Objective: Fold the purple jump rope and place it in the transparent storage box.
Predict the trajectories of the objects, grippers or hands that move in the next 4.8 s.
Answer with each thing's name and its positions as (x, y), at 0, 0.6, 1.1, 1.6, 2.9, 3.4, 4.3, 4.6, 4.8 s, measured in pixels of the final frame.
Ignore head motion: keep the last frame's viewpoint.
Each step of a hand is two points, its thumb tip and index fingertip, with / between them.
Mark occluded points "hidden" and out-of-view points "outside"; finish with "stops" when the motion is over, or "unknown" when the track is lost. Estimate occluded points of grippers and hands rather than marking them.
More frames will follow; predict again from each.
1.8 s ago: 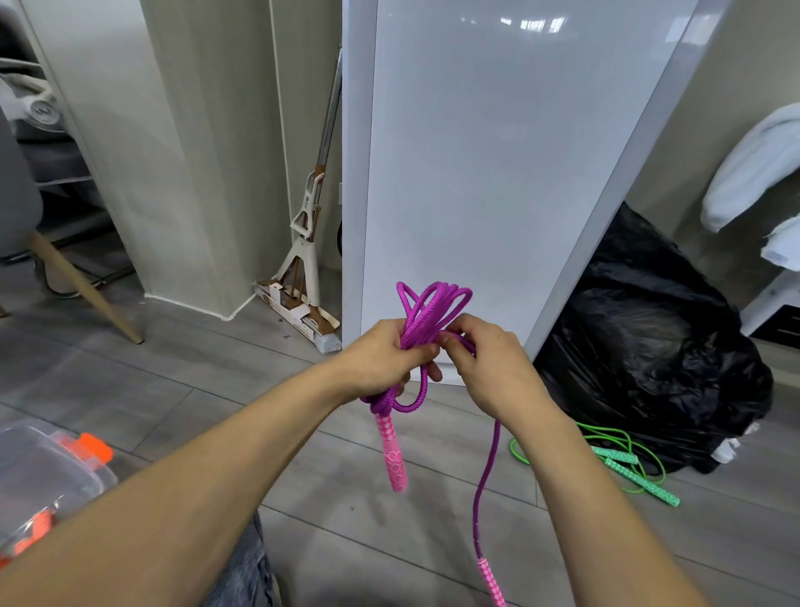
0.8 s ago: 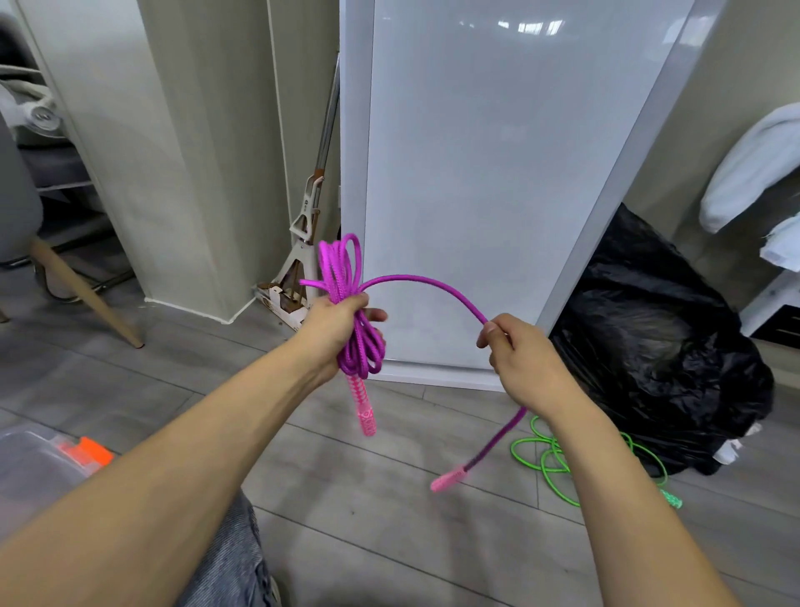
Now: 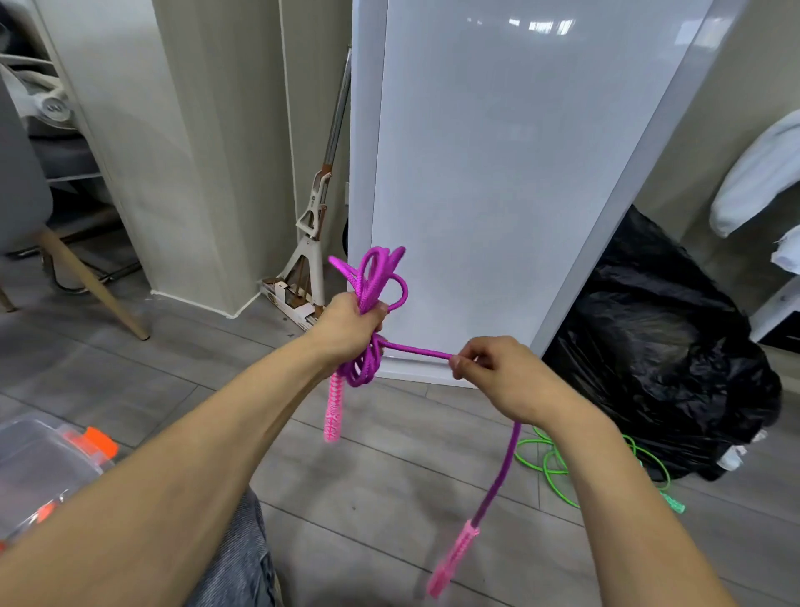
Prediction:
purple jump rope with pink handles: (369, 313) (433, 384) (462, 352) (404, 323) (407, 319) (425, 383) (415, 354) (390, 310) (394, 304)
left hand: (380, 309)/(378, 323) (404, 383)/(415, 386) (460, 370)/(474, 361) (399, 291)/(413, 316) (391, 274)/(401, 319) (446, 350)/(434, 387) (445, 364)/(428, 374) (415, 299)/(415, 311) (419, 296)/(421, 306)
right hand: (454, 356)/(459, 375) (454, 334)/(455, 329) (490, 354)/(492, 361) (448, 348)/(432, 357) (436, 363)/(412, 374) (453, 350)/(456, 354) (543, 290)/(535, 298) (506, 278)/(492, 280) (512, 267)/(502, 278)

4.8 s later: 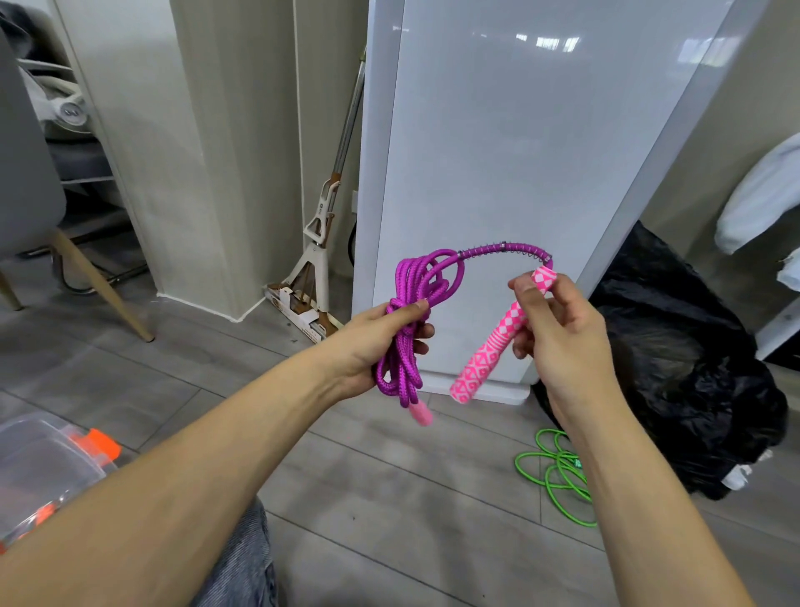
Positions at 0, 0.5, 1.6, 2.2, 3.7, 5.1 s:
purple jump rope with pink handles: (402, 315) (399, 311) (365, 295) (407, 306) (418, 295) (400, 296)
left hand: (428, 307)/(429, 317) (422, 299)/(424, 299) (382, 272)/(387, 281) (416, 295)/(430, 297) (403, 315)/(431, 293) (402, 298)/(410, 300)
right hand: (522, 282)/(511, 292) (508, 291)/(498, 304) (476, 325)/(464, 342) (498, 342)/(494, 353) (512, 333)/(503, 345) (384, 390)/(408, 348)

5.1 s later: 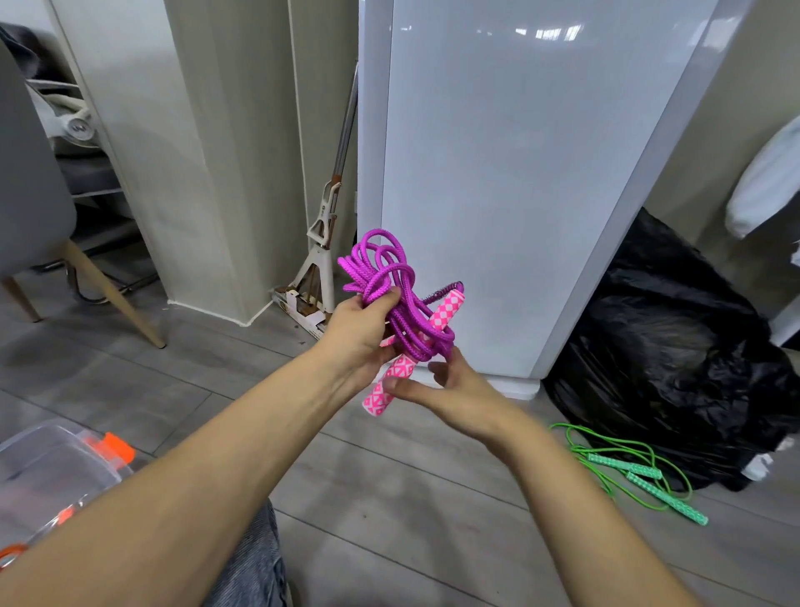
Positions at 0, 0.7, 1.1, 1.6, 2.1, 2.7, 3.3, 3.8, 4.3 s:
purple jump rope with pink handles: (398, 290) (371, 294) (356, 285) (328, 306) (313, 338) (362, 343) (422, 344) (381, 354) (272, 387)
left hand: (400, 293)/(408, 295) (373, 262)/(368, 270) (374, 250)/(371, 259) (337, 275)/(335, 282) (304, 305)/(303, 310) (367, 320)/(378, 323) (426, 392)/(435, 313) (375, 388)/(395, 319) (254, 429)/(260, 350)
right hand: (383, 384)/(409, 342) (384, 367)/(400, 396) (370, 414)/(381, 369) (371, 400)/(389, 412) (409, 427)/(429, 435) (468, 399)/(463, 386) (452, 376)/(457, 334) (393, 387)/(393, 362) (280, 443)/(288, 356)

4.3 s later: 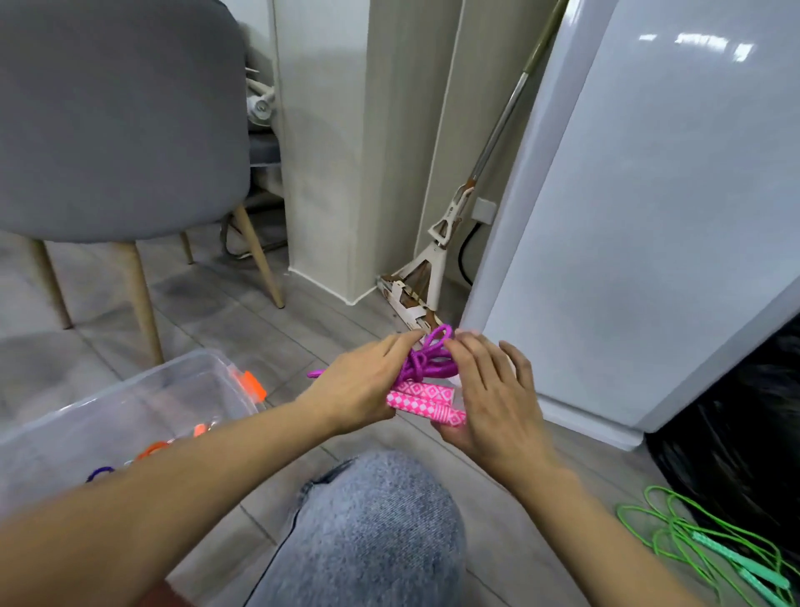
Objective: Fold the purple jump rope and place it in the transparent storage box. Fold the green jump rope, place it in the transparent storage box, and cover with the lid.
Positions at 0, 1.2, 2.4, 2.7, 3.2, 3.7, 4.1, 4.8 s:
purple jump rope with pink handles: (425, 370) (209, 361) (216, 397) (206, 422) (214, 436) (191, 446) (195, 436) (194, 435)
left hand: (400, 404)/(420, 334) (203, 369)/(201, 339) (210, 406)/(218, 369) (182, 439)/(197, 411) (227, 471)/(242, 442) (194, 478)/(201, 464) (210, 459)/(211, 443) (335, 349)/(340, 326)
right hand: (426, 424)/(445, 345) (224, 375)/(232, 357) (213, 404)/(224, 381) (212, 434)/(227, 408) (230, 422)/(234, 403) (227, 421)/(232, 403) (238, 422)/(232, 398) (370, 348)/(373, 320)

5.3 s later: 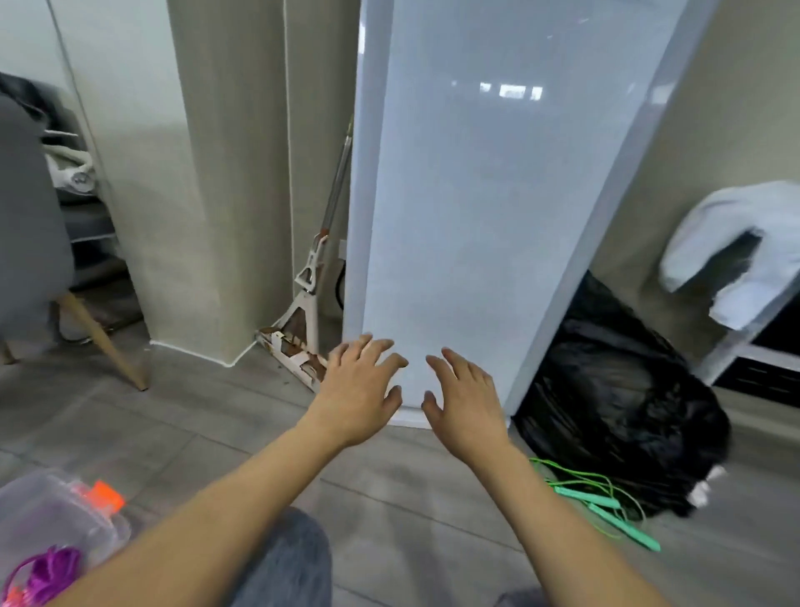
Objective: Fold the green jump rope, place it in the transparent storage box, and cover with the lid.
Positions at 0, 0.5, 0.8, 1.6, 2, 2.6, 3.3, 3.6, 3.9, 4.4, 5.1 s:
green jump rope: (590, 499) (590, 499) (590, 499) (590, 499) (541, 506) (476, 510) (452, 512) (450, 518) (453, 525) (433, 542) (418, 543)
left hand: (399, 383)/(405, 356) (536, 461)/(538, 445) (549, 510)/(548, 504) (531, 543)/(528, 525) (450, 540)/(437, 531) (361, 537)/(350, 522) (424, 540)/(425, 524) (440, 524)/(434, 513) (437, 541)/(445, 543) (422, 526)/(422, 509) (425, 571)/(426, 552)
right hand: (429, 396)/(432, 361) (573, 478)/(577, 447) (581, 525)/(585, 499) (571, 552)/(575, 531) (553, 561)/(557, 538) (515, 553)/(524, 530) (477, 545)/(482, 535) (488, 535)/(494, 518) (486, 540)/(490, 520) (438, 573)/(437, 581) (461, 551)/(460, 544)

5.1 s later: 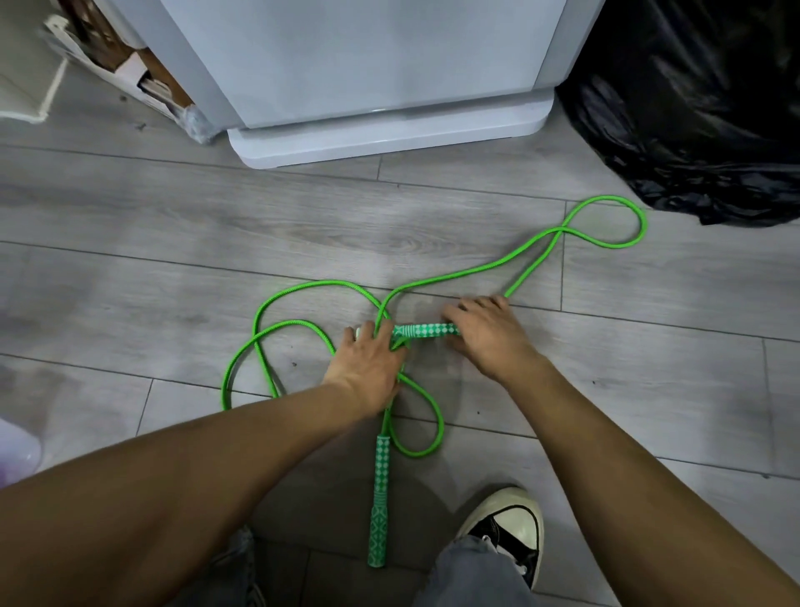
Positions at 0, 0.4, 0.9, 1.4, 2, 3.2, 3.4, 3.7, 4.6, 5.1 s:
green jump rope: (390, 328) (399, 353) (331, 543) outside (230, 501) (99, 463) (105, 465) (42, 444) (110, 480) (96, 449)
left hand: (394, 374)/(396, 345) (401, 339)/(398, 317) unknown
right hand: (450, 334)/(450, 322) (494, 296)/(496, 289) unknown

